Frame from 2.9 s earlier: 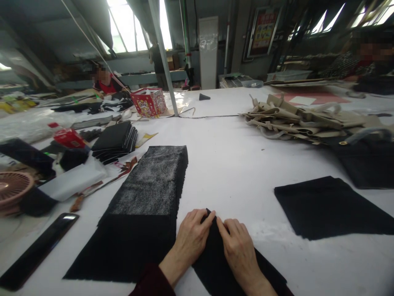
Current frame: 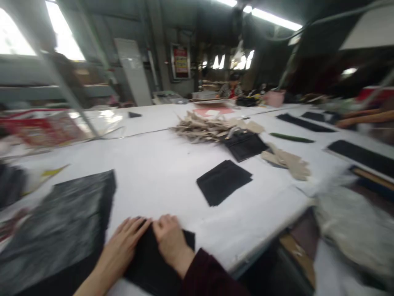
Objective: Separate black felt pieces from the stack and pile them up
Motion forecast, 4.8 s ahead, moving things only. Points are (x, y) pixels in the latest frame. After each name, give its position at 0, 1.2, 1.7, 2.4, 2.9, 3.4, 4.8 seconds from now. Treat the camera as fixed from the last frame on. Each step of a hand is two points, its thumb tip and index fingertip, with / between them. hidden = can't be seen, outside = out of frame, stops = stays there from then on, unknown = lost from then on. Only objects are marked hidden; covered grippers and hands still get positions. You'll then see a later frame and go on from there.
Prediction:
black felt piece: (154, 259) (144, 272) (147, 273) (150, 271) (153, 269) (159, 264) (153, 266)
right hand: (155, 233)/(154, 226) (169, 237)/(161, 231) (174, 239)/(167, 233) (181, 241)/(173, 234) (184, 243)/(177, 235) (188, 244)/(182, 236) (194, 247)/(182, 233)

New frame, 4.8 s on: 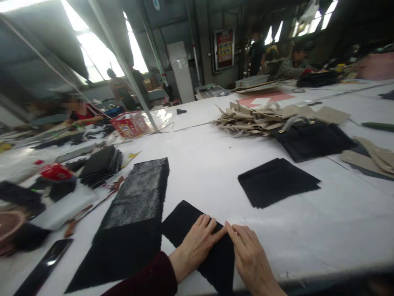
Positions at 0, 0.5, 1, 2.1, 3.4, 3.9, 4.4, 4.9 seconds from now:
black felt piece: (203, 243) (196, 241) (195, 238) (276, 181) (254, 183) stops
black felt piece: (118, 252) (118, 252) (118, 252) hidden (116, 256) (122, 254) (143, 247) (170, 238)
left hand: (214, 239)/(228, 226) (193, 224)/(201, 211) (185, 212)/(184, 208) (254, 176)/(254, 174) (142, 233)/(146, 235) (125, 232)/(128, 233) unknown

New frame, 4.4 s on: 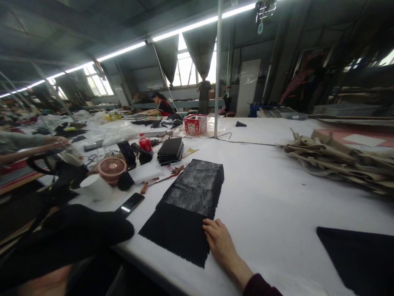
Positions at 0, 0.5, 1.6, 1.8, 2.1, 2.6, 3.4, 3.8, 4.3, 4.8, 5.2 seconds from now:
black felt piece: (203, 242) (241, 256) (259, 282) (258, 277) (258, 274) (255, 268) (253, 266) (242, 245) (242, 250) (253, 271) (257, 275)
right hand: (209, 231)/(201, 229) (258, 234)/(249, 250) (252, 237)/(246, 228) (251, 239)/(245, 228) (251, 239)/(244, 227) (250, 239)/(243, 227) (249, 238)/(243, 228) (250, 242)/(242, 229) (251, 242)/(242, 229) (253, 234)/(245, 226) (257, 240)/(249, 230)

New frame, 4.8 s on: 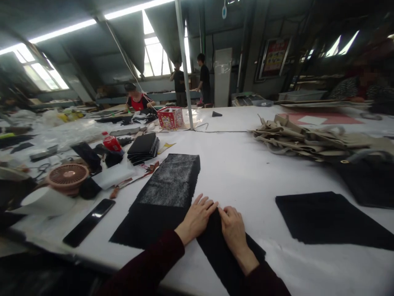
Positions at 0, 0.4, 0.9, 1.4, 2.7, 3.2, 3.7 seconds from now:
black felt piece: (222, 249) (225, 251) (223, 251) (219, 244) (225, 233) (223, 244) (227, 250)
left hand: (211, 214)/(218, 205) (211, 215)/(219, 208) (214, 220)/(222, 212) (214, 222)/(223, 213) (212, 225)/(235, 225) (224, 231)/(233, 225) (221, 233)/(232, 219)
right hand: (224, 215)/(218, 211) (228, 220)/(221, 213) (232, 225)/(224, 217) (235, 230)/(226, 222) (245, 240)/(240, 233) unknown

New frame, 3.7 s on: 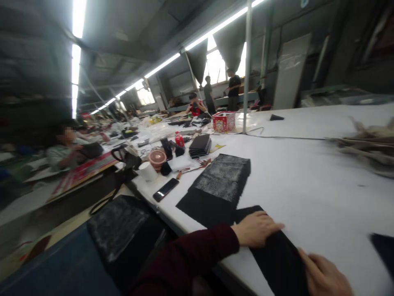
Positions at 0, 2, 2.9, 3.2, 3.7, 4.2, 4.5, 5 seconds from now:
black felt piece: (275, 255) (265, 241) (278, 258) stops
left hand: (269, 235)/(285, 227) (274, 237)/(277, 230) (268, 226)/(286, 227) (270, 230)/(287, 233) (272, 235)/(290, 236) (273, 240)/(299, 245) (277, 243)/(302, 249) (283, 250)/(308, 256)
right hand: (305, 268)/(291, 248) (290, 237)/(282, 236) (304, 255)/(291, 242) (303, 256)/(292, 242) (303, 259)/(293, 245) (310, 266)/(299, 249) (314, 271)/(303, 252) (318, 274)/(308, 257)

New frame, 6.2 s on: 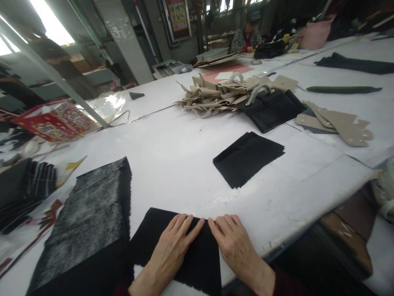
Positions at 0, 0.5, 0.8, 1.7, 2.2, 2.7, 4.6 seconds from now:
black felt piece: (182, 250) (182, 248) (183, 247) (183, 250) (180, 252) (176, 256) (223, 172)
left hand: (185, 236)/(204, 220) (183, 236)/(204, 220) (184, 235)/(205, 220) (186, 236)/(207, 220) (171, 239)/(191, 218) (164, 236)/(184, 218) (99, 270)/(100, 269)
right hand: (216, 231)/(208, 221) (220, 231)/(209, 216) (220, 233)/(210, 219) (219, 232)/(209, 218) (216, 237)/(208, 223) (201, 237)/(195, 221) (191, 191)/(191, 181)

